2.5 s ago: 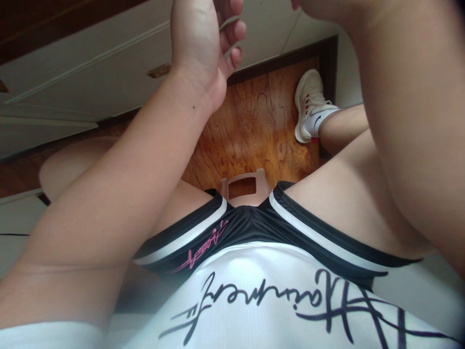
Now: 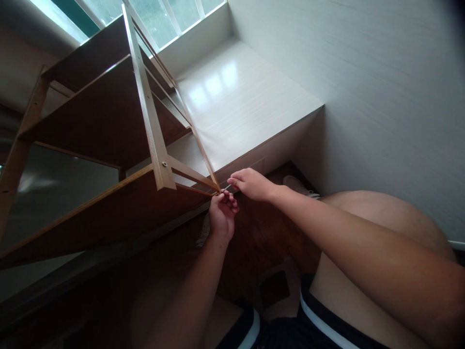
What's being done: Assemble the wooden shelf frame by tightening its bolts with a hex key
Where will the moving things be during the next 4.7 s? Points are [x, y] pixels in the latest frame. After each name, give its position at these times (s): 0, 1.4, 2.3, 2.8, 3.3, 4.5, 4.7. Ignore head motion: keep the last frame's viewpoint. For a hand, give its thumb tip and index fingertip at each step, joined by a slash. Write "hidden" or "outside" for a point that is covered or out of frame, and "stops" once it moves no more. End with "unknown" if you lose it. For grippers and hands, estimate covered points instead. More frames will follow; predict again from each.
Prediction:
right hand: [229, 182]/[239, 190] [234, 189]/[233, 182] [232, 187]/[236, 185] [231, 185]/[237, 190] [233, 189]/[232, 188] stops

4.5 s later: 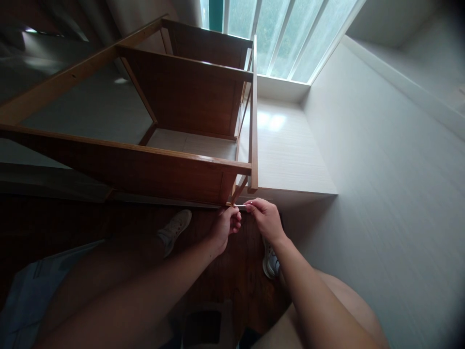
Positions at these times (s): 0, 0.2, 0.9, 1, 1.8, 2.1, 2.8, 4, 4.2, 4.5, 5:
right hand: [248, 205]/[244, 207] [249, 206]/[244, 207] [247, 205]/[248, 216] [251, 203]/[249, 210] [249, 207]/[246, 212] [249, 209]/[243, 209] [246, 204]/[248, 217] [248, 201]/[252, 214] stops

